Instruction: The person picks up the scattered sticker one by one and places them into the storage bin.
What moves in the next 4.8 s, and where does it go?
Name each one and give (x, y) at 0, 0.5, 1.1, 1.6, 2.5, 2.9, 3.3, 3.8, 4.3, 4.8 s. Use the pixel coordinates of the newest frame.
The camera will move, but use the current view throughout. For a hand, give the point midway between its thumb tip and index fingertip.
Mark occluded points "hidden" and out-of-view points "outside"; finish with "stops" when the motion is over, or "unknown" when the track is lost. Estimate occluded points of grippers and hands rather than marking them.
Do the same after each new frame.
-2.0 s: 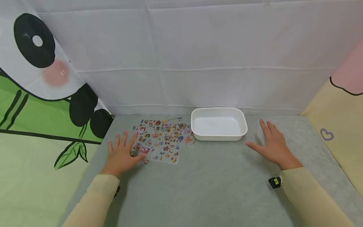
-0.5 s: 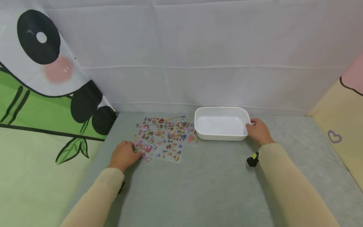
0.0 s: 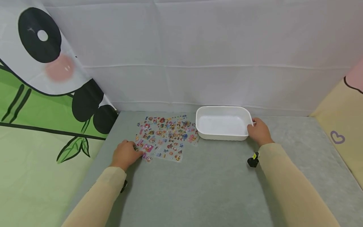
clear sticker sheet with pink cartoons: (149, 146) (149, 146) (148, 147) (147, 147) (146, 147) (147, 147) (144, 142) (148, 140) (165, 142) (179, 137)
left hand: (134, 150) (134, 151) (133, 153) (132, 153) (132, 154) (132, 151) (130, 147) (133, 145) (148, 144) (164, 138)

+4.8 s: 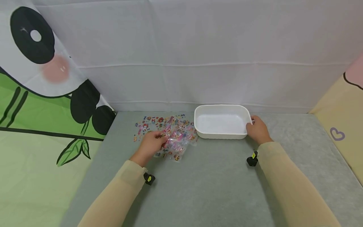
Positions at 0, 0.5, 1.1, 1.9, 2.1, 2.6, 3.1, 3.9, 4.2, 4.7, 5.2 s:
clear sticker sheet with pink cartoons: (178, 137) (193, 131) (207, 119) (213, 117) (217, 118) (217, 120) (228, 122) stops
left hand: (163, 138) (176, 133) (192, 126) (202, 122) (206, 122) (211, 123) (205, 120) (180, 114) (168, 117) (160, 122) (159, 130)

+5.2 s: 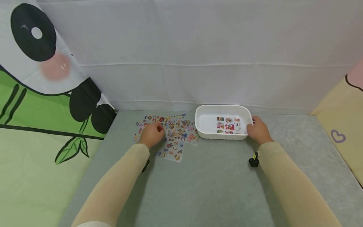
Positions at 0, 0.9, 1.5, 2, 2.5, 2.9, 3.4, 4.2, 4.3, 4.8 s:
left hand: (158, 131) (165, 137) (165, 138) (164, 139) (162, 140) (162, 140) (160, 141) (161, 140) stops

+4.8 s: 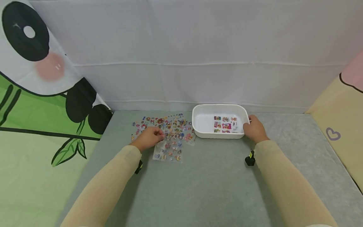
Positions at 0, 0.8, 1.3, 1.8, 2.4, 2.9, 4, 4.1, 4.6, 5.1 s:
clear sticker sheet with small cartoons: (169, 148) (178, 144) (186, 141) (196, 135) (205, 128) (210, 120) (218, 118) (219, 119) (220, 123) (220, 123)
left hand: (160, 137) (168, 131) (177, 129) (187, 124) (193, 118) (198, 111) (207, 109) (207, 110) (207, 116) (203, 113)

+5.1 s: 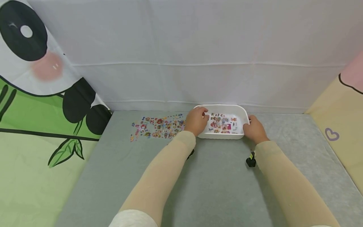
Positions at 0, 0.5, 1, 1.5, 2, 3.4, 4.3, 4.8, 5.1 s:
clear sticker sheet with multicolored cartoons: (179, 129) (179, 129) (179, 129) (179, 129) (179, 129) (186, 133) stops
left hand: (203, 113) (194, 113) (184, 111) (179, 111) (180, 115) (181, 125) stops

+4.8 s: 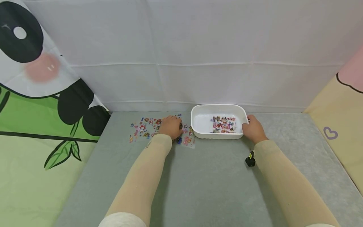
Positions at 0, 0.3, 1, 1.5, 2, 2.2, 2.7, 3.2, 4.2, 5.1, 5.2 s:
clear sticker sheet with multicolored cartoons: (184, 136) (184, 135) (183, 136) (187, 140) (185, 140) (184, 139) (179, 138) (176, 136) (173, 129) (183, 120) (186, 119)
left hand: (177, 126) (177, 126) (177, 126) (178, 131) (177, 132) (176, 132) (171, 131) (170, 127) (165, 118) (174, 112) (176, 111)

